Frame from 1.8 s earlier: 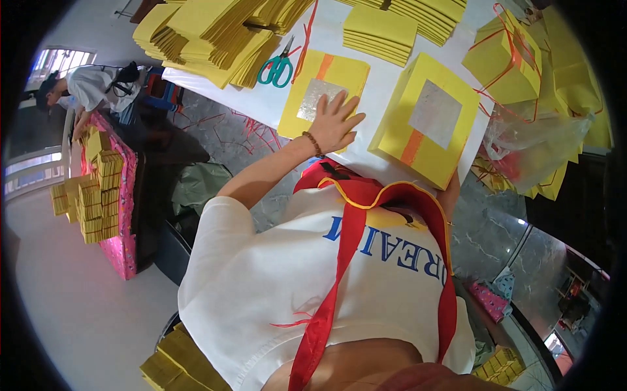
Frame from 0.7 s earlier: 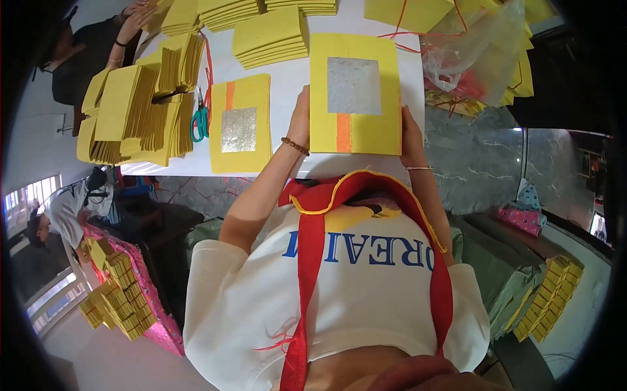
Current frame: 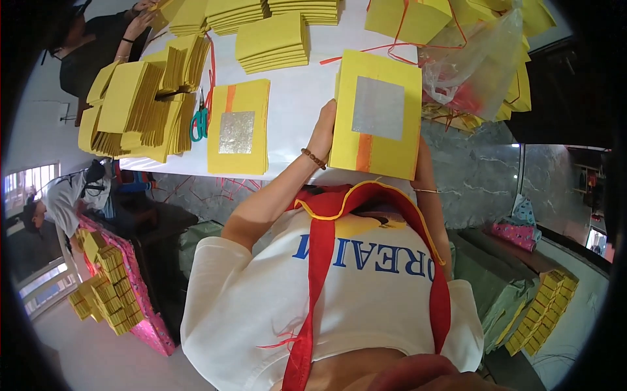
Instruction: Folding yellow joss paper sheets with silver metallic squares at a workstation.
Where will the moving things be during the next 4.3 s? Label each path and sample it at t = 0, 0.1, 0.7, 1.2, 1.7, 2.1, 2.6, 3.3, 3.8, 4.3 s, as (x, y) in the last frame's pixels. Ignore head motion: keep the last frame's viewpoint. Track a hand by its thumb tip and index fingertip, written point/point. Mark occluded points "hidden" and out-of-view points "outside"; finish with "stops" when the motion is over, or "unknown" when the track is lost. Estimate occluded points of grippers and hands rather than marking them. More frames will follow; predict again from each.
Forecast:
left hand: (336, 101)/(348, 112) (341, 106)/(355, 106) (321, 92)/(326, 88) (333, 111)/(339, 93) (356, 169)/(363, 143) (356, 150)/(360, 140) (352, 130)/(351, 134) (362, 146)/(386, 136) (353, 172)/(386, 149) (360, 137)/(373, 128)
right hand: (413, 133)/(402, 128) (415, 132)/(404, 128) (432, 125)/(428, 110) (429, 126)/(425, 104) (421, 145)/(404, 130) (436, 137)/(405, 124) (402, 146)/(411, 118) (403, 143)/(405, 131) (412, 136)/(407, 126) (411, 139)/(408, 129)

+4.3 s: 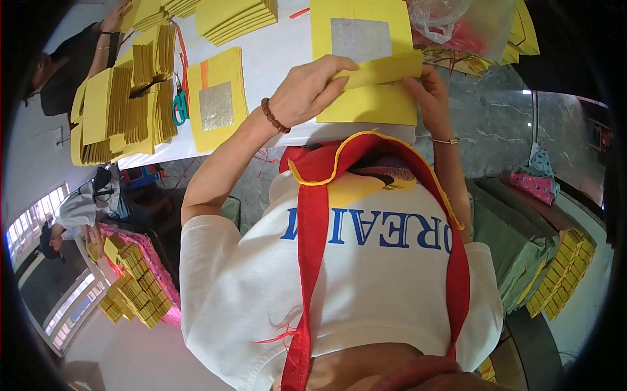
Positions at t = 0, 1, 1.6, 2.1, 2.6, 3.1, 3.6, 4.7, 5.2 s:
bunch of yellow joss paper sheets: (370, 68) (368, 72) (369, 73) (367, 70) (364, 71) (361, 57) (350, 38) stops
left hand: (340, 84)/(354, 72) (344, 114)/(348, 103) (337, 95)/(339, 97) (342, 93)/(339, 56) (324, 89)/(341, 74) (328, 81)/(326, 74) (328, 63)/(319, 45) (377, 80)/(375, 43) (372, 93)/(378, 56)
right hand: (405, 80)/(401, 70) (405, 79)/(403, 66) (414, 75)/(406, 66) (400, 84)/(402, 68) (396, 89)/(397, 72) (395, 96)/(393, 81) (392, 66)/(392, 47) (391, 70)/(408, 41) (393, 99)/(392, 65)

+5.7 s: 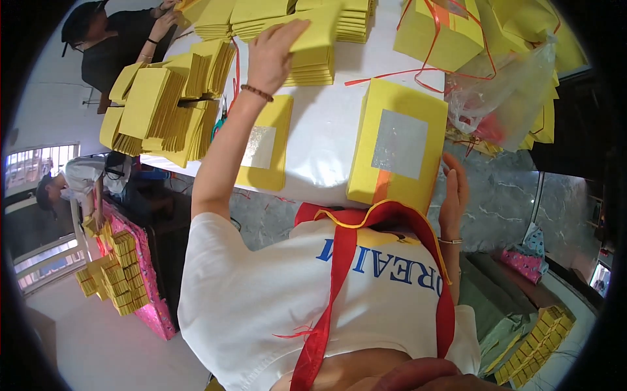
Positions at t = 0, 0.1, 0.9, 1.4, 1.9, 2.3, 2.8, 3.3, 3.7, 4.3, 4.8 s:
bunch of yellow joss paper sheets: (309, 29) (296, 38) (298, 49) (293, 45) (291, 51) stops
left hand: (287, 49)/(306, 23) (281, 53)/(299, 33) (296, 76)/(310, 48) (306, 75)/(326, 53) (350, 134)/(355, 123) (364, 187)/(375, 163) (369, 182)/(370, 176) (366, 172)/(365, 171) (368, 171)/(367, 172) (366, 170)/(367, 171) (364, 165)/(382, 145)
right hand: (452, 171)/(447, 156) (442, 170)/(440, 156) (429, 173)/(432, 157) (429, 179)/(434, 164) (443, 164)/(430, 147) (444, 183)/(428, 162) (453, 173)/(423, 170) (454, 172)/(423, 169) (453, 172)/(423, 169) (452, 172)/(423, 166) (419, 180)/(426, 160)

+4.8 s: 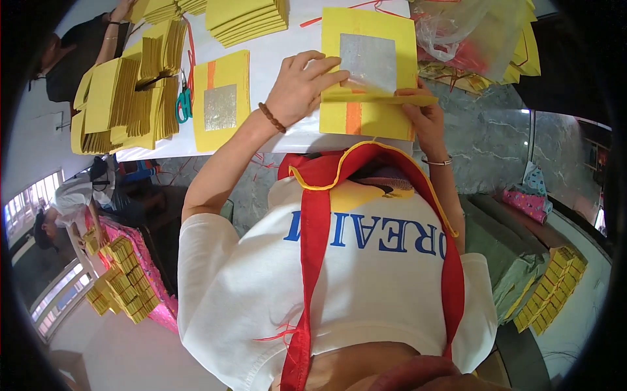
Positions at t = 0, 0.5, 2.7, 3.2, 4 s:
bunch of yellow joss paper sheets: (370, 78) (369, 86) (364, 57) (251, 2) (247, 7)
left hand: (333, 98)/(347, 72) (331, 113)/(330, 104) (348, 80)/(369, 52) (241, 18)/outside (248, 35)/(252, 2)
right hand: (399, 108)/(403, 86) (398, 124)/(397, 109) (448, 99)/(435, 81) (437, 106)/(421, 97) (423, 109)/(420, 99)

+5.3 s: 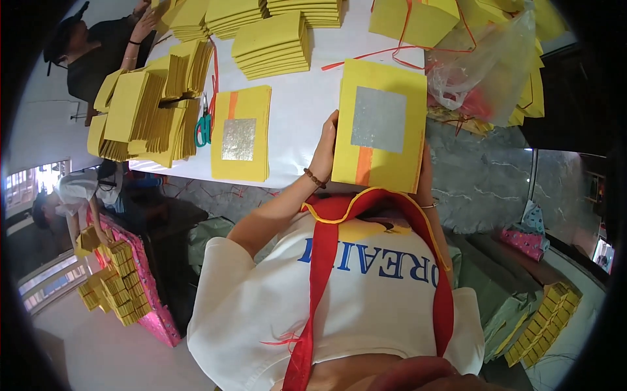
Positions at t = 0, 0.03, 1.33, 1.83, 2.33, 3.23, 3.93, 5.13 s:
bunch of yellow joss paper sheets: hidden hidden (382, 143) (381, 141) (380, 144) (376, 122) stops
left hand: (329, 123)/(340, 112) (328, 122)/(341, 112) (349, 153)/(348, 152) (353, 155)/(354, 149) (333, 146)/(357, 133) (343, 126)/(339, 112) (343, 124)/(336, 106) (380, 168)/(388, 126)
right hand: (426, 145)/(414, 129) (427, 145)/(415, 129) (433, 154)/(406, 149) (408, 156)/(410, 141) (406, 165)/(409, 148) (400, 143)/(406, 123) (400, 136)/(407, 118) (387, 168)/(399, 139)

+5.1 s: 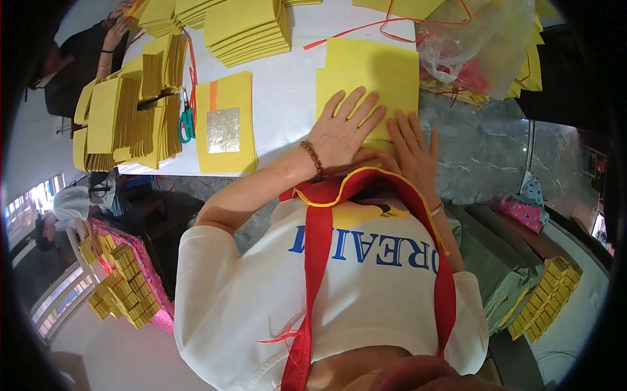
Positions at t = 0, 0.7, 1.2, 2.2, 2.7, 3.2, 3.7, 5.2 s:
bunch of yellow joss paper sheets: (366, 106) (367, 100) (235, 13) (248, 18) (241, 36) stops
left hand: (375, 152)/(382, 107) (365, 120)/(382, 94) (235, 27)/(246, 5) (247, 44)/(261, 15) (260, 40)/(269, 11) (342, 166)/(352, 140) (340, 143)/(339, 142) (337, 118)/(335, 113)
right hand: (383, 152)/(395, 121) (443, 128)/(430, 101) (442, 133)/(427, 117) (429, 132)/(422, 119) (418, 141)/(420, 123) (411, 135)/(405, 128) (431, 133)/(408, 130) (403, 126)/(408, 108)

